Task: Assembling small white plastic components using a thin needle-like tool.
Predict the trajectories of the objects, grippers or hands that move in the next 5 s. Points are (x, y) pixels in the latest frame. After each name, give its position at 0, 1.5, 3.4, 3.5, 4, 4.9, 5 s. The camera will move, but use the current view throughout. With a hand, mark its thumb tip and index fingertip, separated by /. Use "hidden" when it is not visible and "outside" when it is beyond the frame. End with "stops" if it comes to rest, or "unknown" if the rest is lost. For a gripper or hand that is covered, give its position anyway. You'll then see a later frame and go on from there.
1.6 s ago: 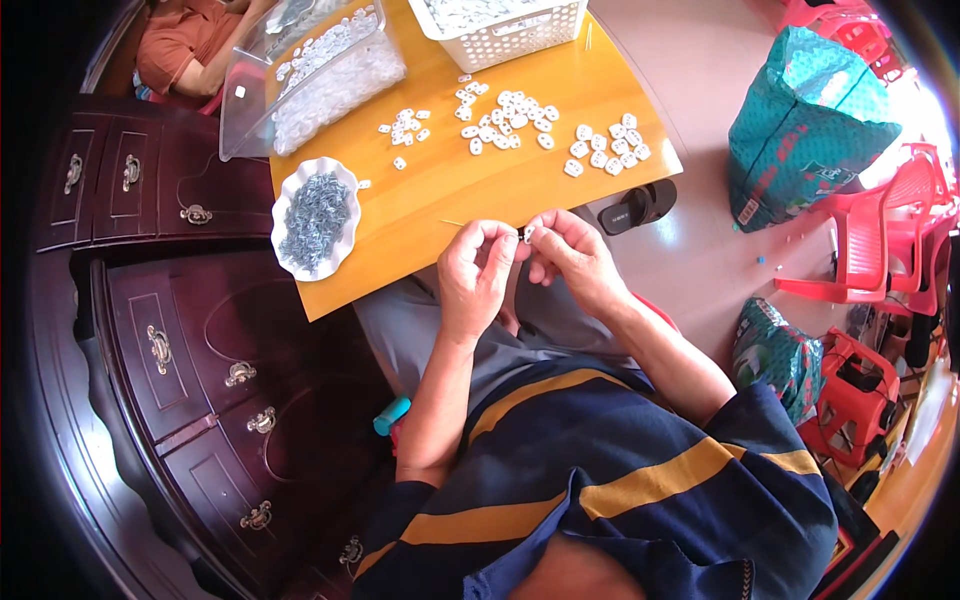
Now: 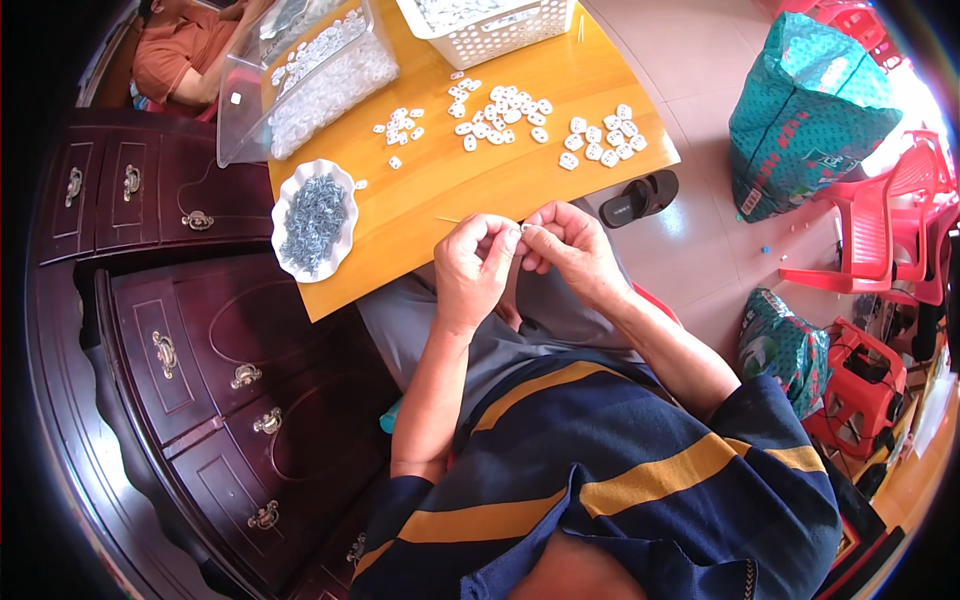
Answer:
small white plastic base piece: (523, 228) (543, 206) (536, 214) (536, 215) (527, 226) hidden hidden
white oval plastic cover with holes: (470, 142) (472, 155) (509, 229) (507, 227) (508, 230) (516, 233) (517, 232)
left hand: (511, 230)/(513, 234) (481, 156)/(476, 154) (511, 235)/(508, 215) (509, 233)/(505, 213) (506, 239)/(503, 214) (510, 242)/(512, 220) (510, 242)/(513, 220)
right hand: (531, 228)/(528, 229) (548, 204)/(545, 205) (545, 212)/(539, 213) (543, 214)/(537, 215) (532, 227)/(527, 226) stops

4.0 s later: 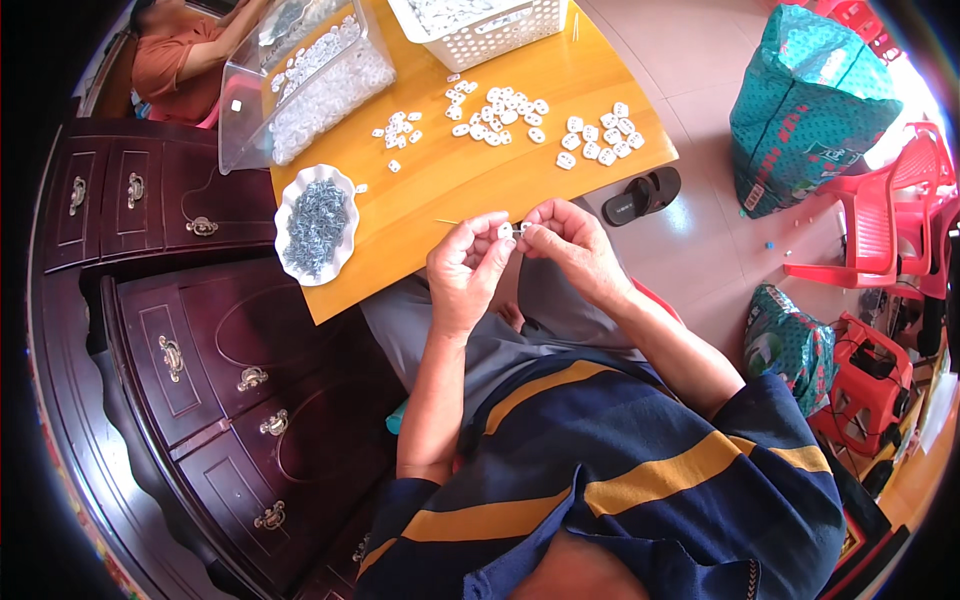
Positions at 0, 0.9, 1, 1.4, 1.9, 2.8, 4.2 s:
white oval plastic cover with holes: (506, 231) (514, 234) (514, 232) (518, 231) stops
left hand: (505, 240)/(501, 215) (509, 243)/(511, 221) (509, 242)/(511, 221) (520, 243)/(523, 221) (534, 238)/(525, 208) (535, 236)/(521, 232) (529, 237)/(525, 210)

